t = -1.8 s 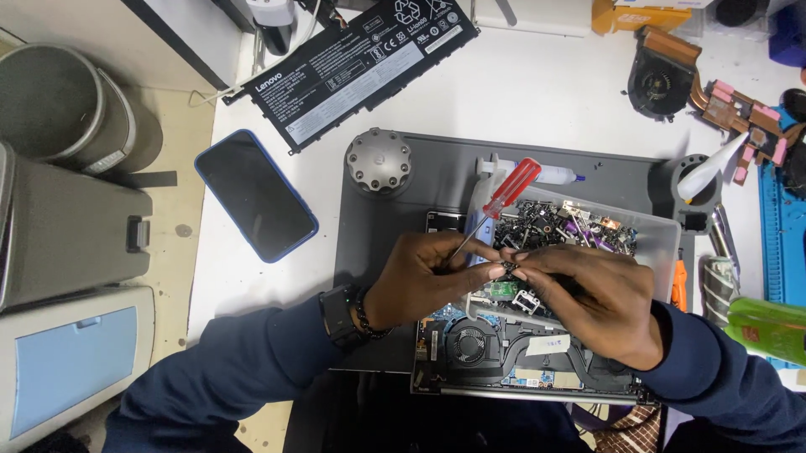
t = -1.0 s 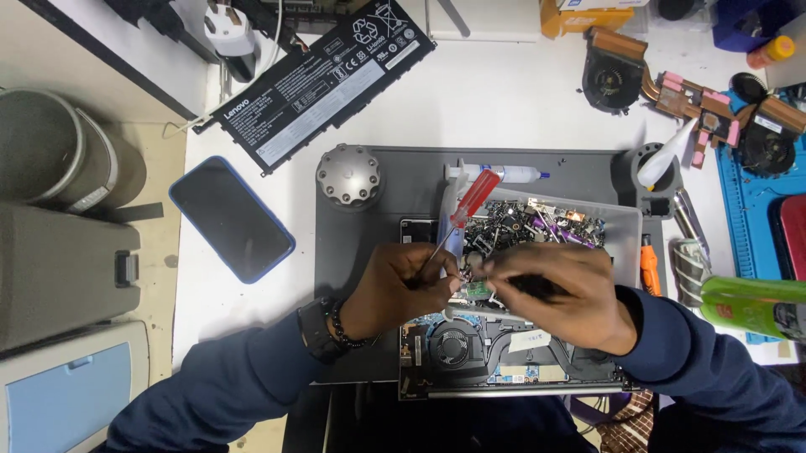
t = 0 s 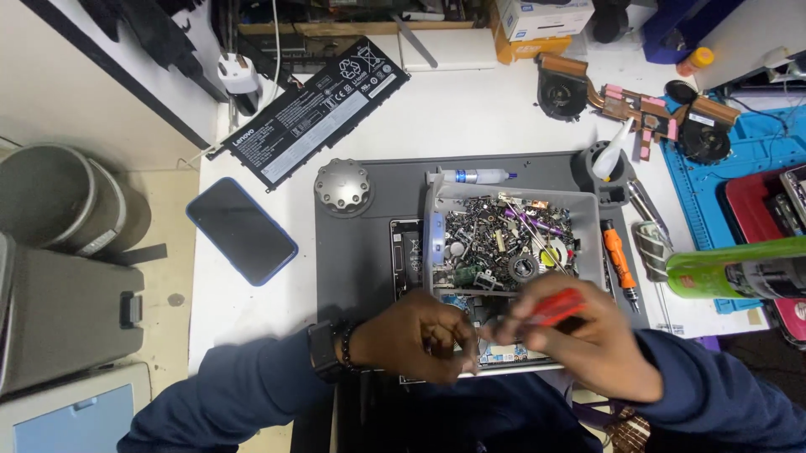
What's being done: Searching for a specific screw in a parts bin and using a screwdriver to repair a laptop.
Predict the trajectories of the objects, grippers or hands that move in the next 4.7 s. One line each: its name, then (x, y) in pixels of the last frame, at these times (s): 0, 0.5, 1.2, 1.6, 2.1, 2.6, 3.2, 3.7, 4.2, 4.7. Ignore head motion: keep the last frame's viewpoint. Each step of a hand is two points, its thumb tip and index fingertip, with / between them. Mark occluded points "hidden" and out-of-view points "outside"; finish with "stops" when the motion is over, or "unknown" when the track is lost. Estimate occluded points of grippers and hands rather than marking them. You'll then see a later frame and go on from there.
red-handled screwdriver: (535, 315) (683, 409) outside outside outside outside outside outside outside outside
left hand: (472, 371)/(472, 364) (556, 422)/(530, 402) (567, 388)/(591, 390) (588, 374)/(608, 380) (589, 373)/(596, 365) (582, 365)/(589, 362) (587, 364)/(593, 358) (600, 363)/(601, 356) (608, 373)/(612, 362) (609, 401)/(623, 381)
right hand: (521, 337)/(519, 315) (689, 426)/(695, 402) outside outside outside outside outside outside outside outside

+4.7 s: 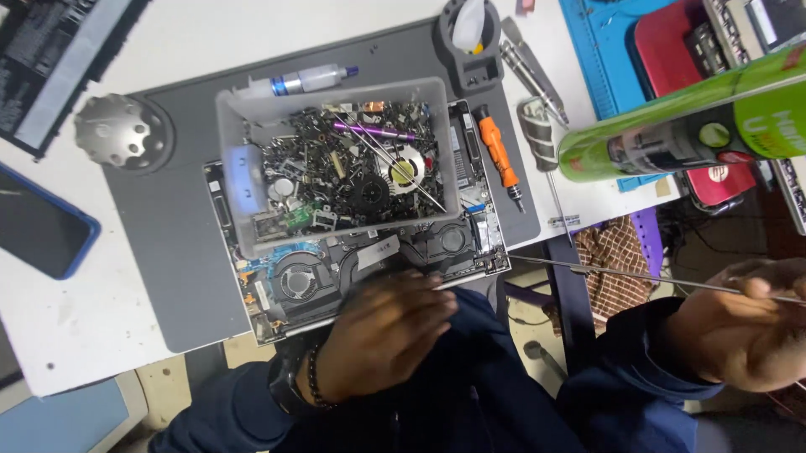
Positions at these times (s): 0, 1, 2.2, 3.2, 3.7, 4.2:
red-handled screwdriver: (743, 293) (719, 300) (695, 344) (657, 325) (685, 321) (727, 320)
left hand: (445, 331)/(454, 309) (466, 282)/(491, 252) (519, 279)/(562, 293) (558, 292)/(570, 296) (492, 284)/(581, 252) (463, 289)/(505, 272)
right hand: (761, 291)/(789, 307) (774, 324)/(739, 306) (711, 377)/(711, 359) (612, 374)/(722, 338) (675, 377)/(692, 324) (786, 353)/outside

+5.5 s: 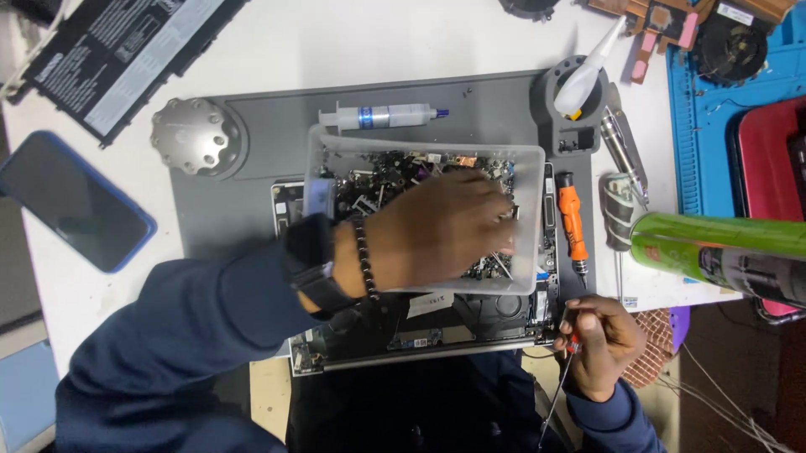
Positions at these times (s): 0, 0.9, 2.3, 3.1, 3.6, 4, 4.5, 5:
red-handled screwdriver: (568, 359) (560, 338) (563, 336) (569, 354) (572, 359) (594, 362) (719, 416) (767, 407)
left hand: (505, 249)/(499, 238) (490, 220)/(454, 251) (470, 199)/(460, 226) (498, 202)/(493, 206) (504, 241)/(500, 225) (498, 350)/(515, 340) outside outside
right hand: (587, 313)/(575, 308) (591, 299)/(583, 298) (592, 305)/(583, 305) (588, 310)/(576, 297) (587, 313)/(574, 303) (638, 332)/(610, 312) (783, 411)/outside outside

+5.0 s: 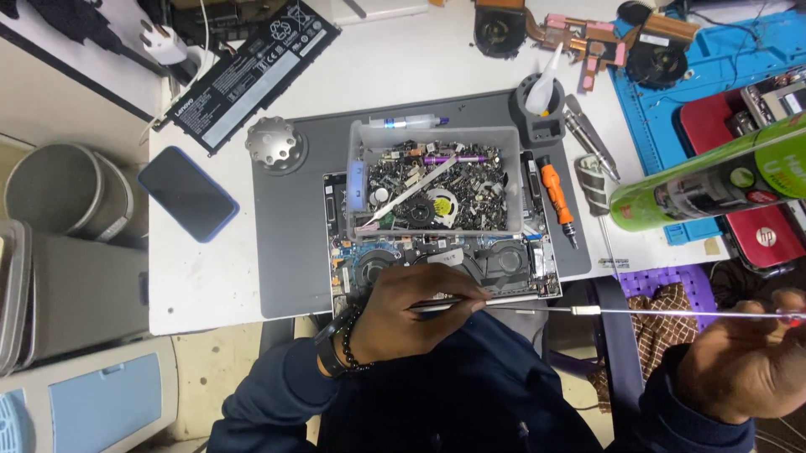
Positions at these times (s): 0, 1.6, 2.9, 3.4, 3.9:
red-handled screwdriver: (743, 315) (748, 296) (556, 242) (547, 244) (544, 241)
left hand: (481, 302)/(483, 297) (472, 283)/(474, 274) (458, 181)/(462, 184) (464, 204)/(459, 197) (464, 203)/(463, 205)
right hand: outside (788, 303)/(787, 291) (553, 232)/(572, 214) (535, 241)/(556, 217) (533, 239)/(551, 216)

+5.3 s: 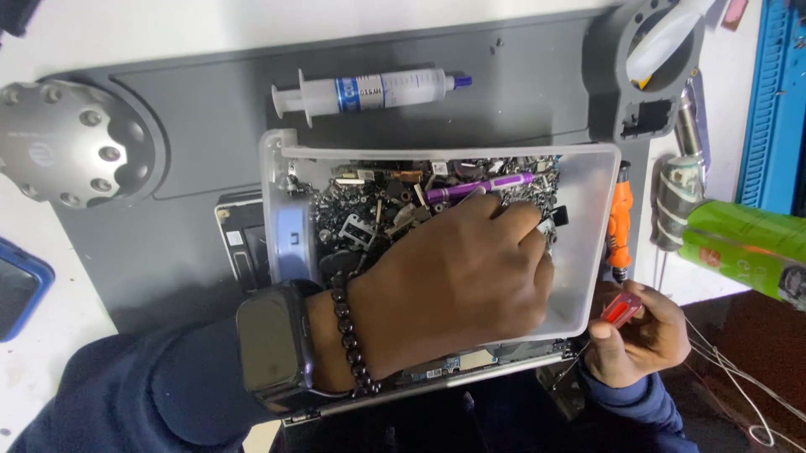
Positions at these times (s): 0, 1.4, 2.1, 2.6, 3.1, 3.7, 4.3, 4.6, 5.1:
red-handled screwdriver: (608, 322) (615, 317) (613, 319) (614, 317) (615, 320) (610, 316) (610, 302) (610, 301) (611, 308)
left hand: (525, 242)/(489, 296) (540, 260)/(514, 267) (533, 257)/(511, 265) (545, 264)/(516, 268) (532, 286)/(497, 313) (533, 302)/(484, 327) (549, 278)/(521, 295) (547, 273)/(516, 296) (545, 290)/(534, 317)
right hand: (600, 329)/(641, 293) (608, 327)/(647, 292) (605, 326)/(645, 287) (605, 324)/(645, 289) (606, 325)/(647, 289) (601, 324)/(641, 286) (601, 304)/(639, 265) (596, 302)/(633, 266) (595, 305)/(630, 271)

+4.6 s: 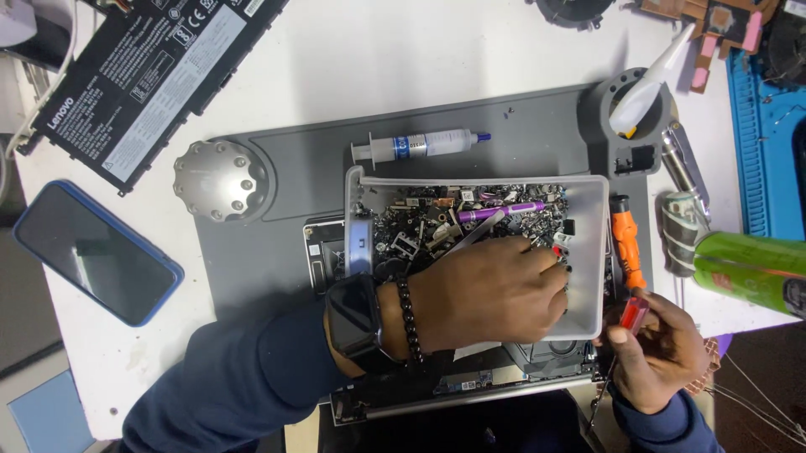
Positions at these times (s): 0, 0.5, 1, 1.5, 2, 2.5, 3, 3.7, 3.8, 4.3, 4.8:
left hand: (550, 284)/(527, 303) (549, 296)/(540, 316) (553, 284)/(545, 305) (541, 285)/(551, 298) (535, 285)/(591, 278) (565, 295)/(609, 288) (563, 272)/(637, 256) (551, 284)/(598, 268) (556, 281)/(599, 265) (575, 268)/(633, 261) (572, 273)/(631, 261)
right hand: (612, 329)/(645, 298) (609, 329)/(639, 299) (611, 328)/(638, 295) (611, 327)/(637, 295) (609, 330)/(635, 296) (608, 332)/(635, 297) (608, 334)/(633, 297) (606, 333)/(634, 296) (605, 332)/(632, 296) stops

